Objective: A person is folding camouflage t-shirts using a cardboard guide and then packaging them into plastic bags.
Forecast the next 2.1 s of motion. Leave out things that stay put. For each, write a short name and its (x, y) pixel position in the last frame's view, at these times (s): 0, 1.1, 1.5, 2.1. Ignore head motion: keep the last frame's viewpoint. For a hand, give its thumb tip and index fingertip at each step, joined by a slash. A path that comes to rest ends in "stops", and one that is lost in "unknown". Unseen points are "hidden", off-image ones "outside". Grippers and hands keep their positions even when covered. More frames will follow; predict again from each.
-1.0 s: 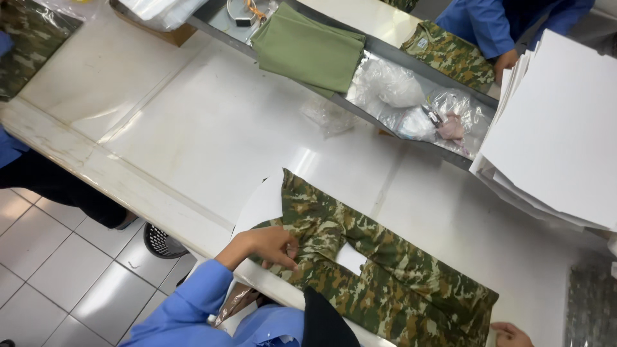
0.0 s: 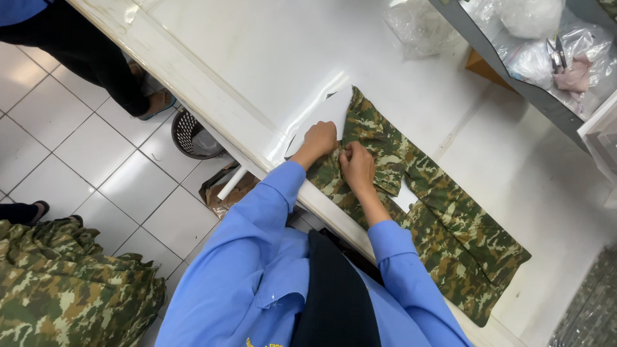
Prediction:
camouflage t-shirt: (424, 202) (420, 196) (418, 191) (411, 188)
left hand: (337, 148)/(331, 145) (354, 87)/(356, 85) (351, 96)/(360, 90) (355, 90)/(358, 86)
right hand: (346, 159)/(349, 153) (344, 163)/(345, 151) (392, 146)/(396, 133) (350, 158)/(352, 142)

